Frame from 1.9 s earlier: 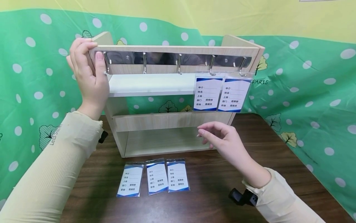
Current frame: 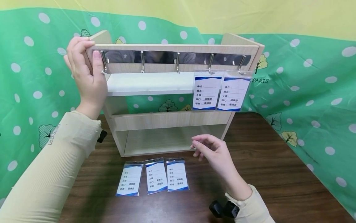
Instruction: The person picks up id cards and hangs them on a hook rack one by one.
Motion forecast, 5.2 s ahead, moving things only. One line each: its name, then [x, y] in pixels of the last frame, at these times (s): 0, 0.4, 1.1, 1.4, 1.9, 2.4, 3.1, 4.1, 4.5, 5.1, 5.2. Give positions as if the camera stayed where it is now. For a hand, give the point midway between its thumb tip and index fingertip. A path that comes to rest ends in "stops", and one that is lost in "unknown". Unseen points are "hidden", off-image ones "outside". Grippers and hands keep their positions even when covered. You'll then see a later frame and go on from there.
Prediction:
blue and white ID card in clear holder: [177, 175] [177, 175] [177, 175] [177, 175] [177, 175] [177, 175] [177, 175] [180, 180] stops
right hand: [199, 142] [196, 145] [192, 149] [191, 151] [189, 153] [188, 156] [187, 161] [188, 171] [189, 173] [188, 166] [186, 166]

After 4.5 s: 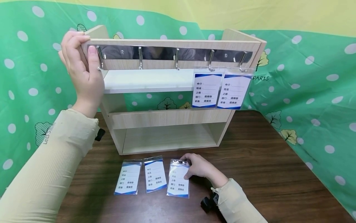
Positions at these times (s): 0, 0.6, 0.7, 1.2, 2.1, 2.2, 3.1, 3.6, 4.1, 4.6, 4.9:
blue and white ID card in clear holder: [179, 178] [181, 179] [180, 181] [181, 186] [182, 187] [182, 186] [185, 183] [186, 176] [188, 164] [188, 158] [189, 153]
right hand: [188, 171] [187, 164] [185, 165] [183, 167] [184, 165] [185, 163] [187, 159] [190, 153] [197, 143] [201, 138] [204, 134]

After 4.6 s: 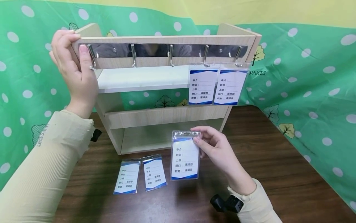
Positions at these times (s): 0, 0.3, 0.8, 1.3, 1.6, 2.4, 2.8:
blue and white ID card in clear holder: [185, 156] [186, 151] [185, 142] [184, 127] [180, 119] [171, 98] hidden
right hand: [198, 136] [201, 131] [200, 124] [201, 111] [197, 102] [185, 78] unknown

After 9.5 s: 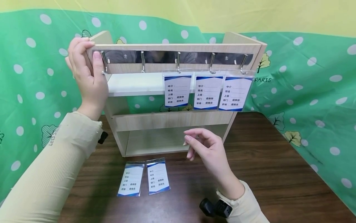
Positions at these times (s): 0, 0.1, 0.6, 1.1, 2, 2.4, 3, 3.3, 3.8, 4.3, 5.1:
right hand: [191, 138] [191, 138] [190, 139] [188, 143] [192, 146] [185, 151] [173, 156] [172, 156] [170, 157] [170, 158] [169, 162]

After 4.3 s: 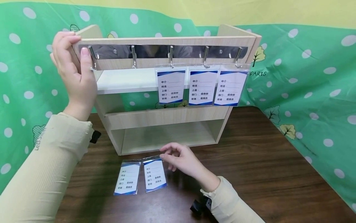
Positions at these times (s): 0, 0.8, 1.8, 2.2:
right hand: [165, 155] [165, 160] [161, 166] [162, 164]

